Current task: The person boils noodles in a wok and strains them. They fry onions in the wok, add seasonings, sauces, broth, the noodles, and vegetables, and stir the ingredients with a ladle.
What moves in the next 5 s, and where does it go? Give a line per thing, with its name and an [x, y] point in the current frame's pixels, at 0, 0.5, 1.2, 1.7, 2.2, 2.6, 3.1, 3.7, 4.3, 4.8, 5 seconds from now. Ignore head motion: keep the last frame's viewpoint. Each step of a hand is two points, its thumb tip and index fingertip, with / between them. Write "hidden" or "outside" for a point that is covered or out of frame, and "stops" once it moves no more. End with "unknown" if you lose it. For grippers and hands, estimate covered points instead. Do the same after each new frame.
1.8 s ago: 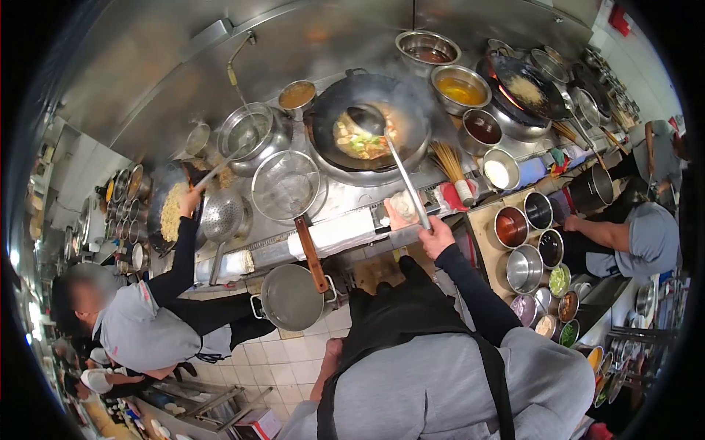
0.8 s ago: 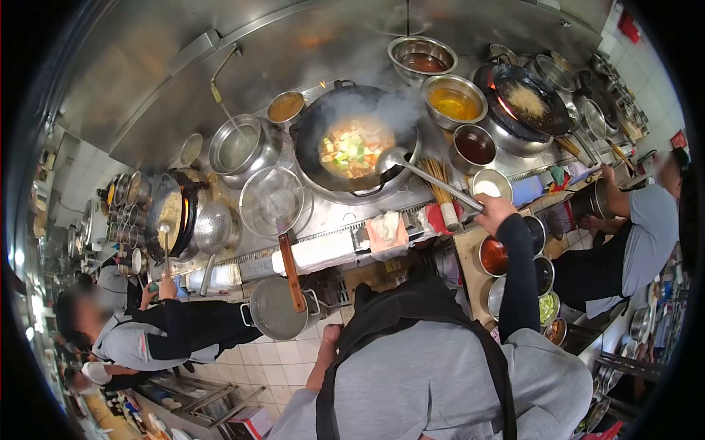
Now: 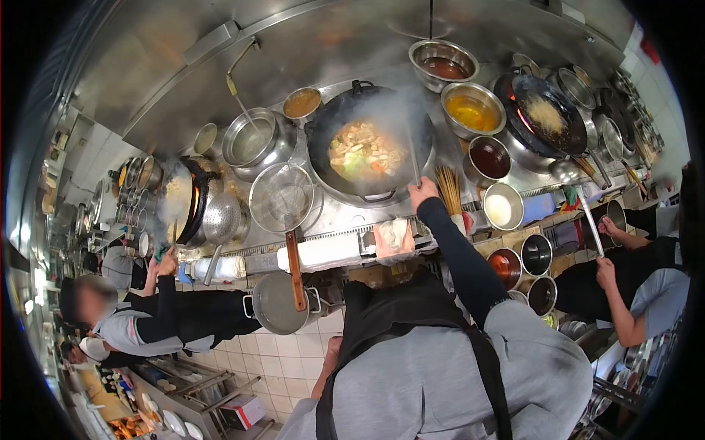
long-handled steel ladle: [413, 148] [398, 174] [418, 186] [384, 181] [416, 176] [397, 153] [388, 168] [338, 208] [307, 242] stops
left hand: [345, 336]/[345, 338] [343, 332]/[343, 334] [334, 321]/[339, 322] [339, 327]/[341, 329] [340, 336]/[341, 337] [339, 333]/[340, 333] [339, 336]/[342, 337] [334, 333]/[337, 332] [337, 343]/[336, 345] [331, 325]/[333, 325] [332, 319]/[335, 319]
right hand: [408, 184]/[415, 185] [445, 206]/[443, 198] [457, 246]/[456, 239] [420, 239]/[421, 233] [450, 230]/[454, 221] [426, 209]/[430, 201] [416, 221]/[421, 216] [369, 248]/[365, 238] [388, 290]/[387, 288] [434, 297]/[436, 297] [433, 296]/[436, 296]

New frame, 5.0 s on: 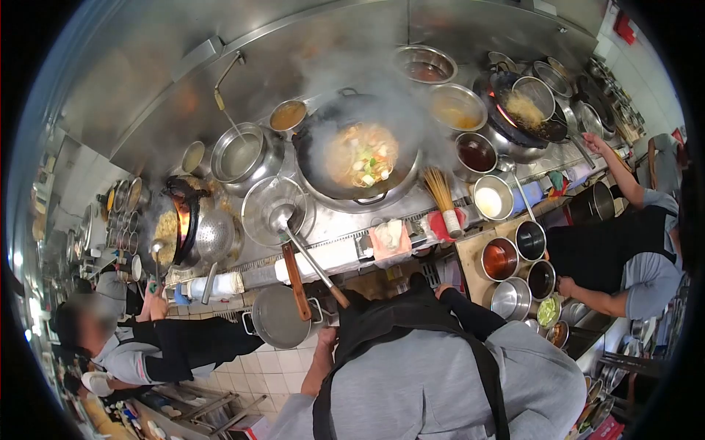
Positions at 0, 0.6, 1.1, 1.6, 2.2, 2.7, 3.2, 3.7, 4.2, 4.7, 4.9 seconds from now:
left hand: [337, 326]/[339, 326] [351, 343]/[351, 345] [350, 345]/[350, 346] [350, 341]/[347, 342] [350, 341]/[348, 343] [348, 340]/[348, 341] [347, 340]/[348, 341] [346, 341]/[348, 342] [347, 341]/[349, 342] [347, 346]/[345, 348] [345, 355]/[346, 357]
right hand: [434, 294]/[437, 294] [434, 294]/[436, 291] [433, 294]/[435, 292] [435, 294]/[437, 293] [436, 295]/[437, 293] [432, 294]/[435, 293] [432, 294]/[435, 293] [431, 294]/[434, 293] [430, 293]/[434, 291] [411, 290]/[413, 290] [354, 294]/[358, 297]

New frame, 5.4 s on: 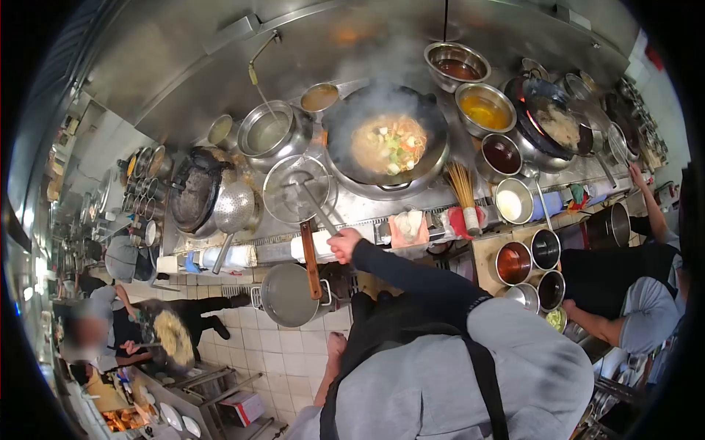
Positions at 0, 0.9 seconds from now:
long-handled steel ladle: [317, 209] [429, 142]
left hand: [341, 334]/[341, 335] [419, 225]/[406, 212]
right hand: [330, 242]/[336, 244] [435, 175]/[441, 179]

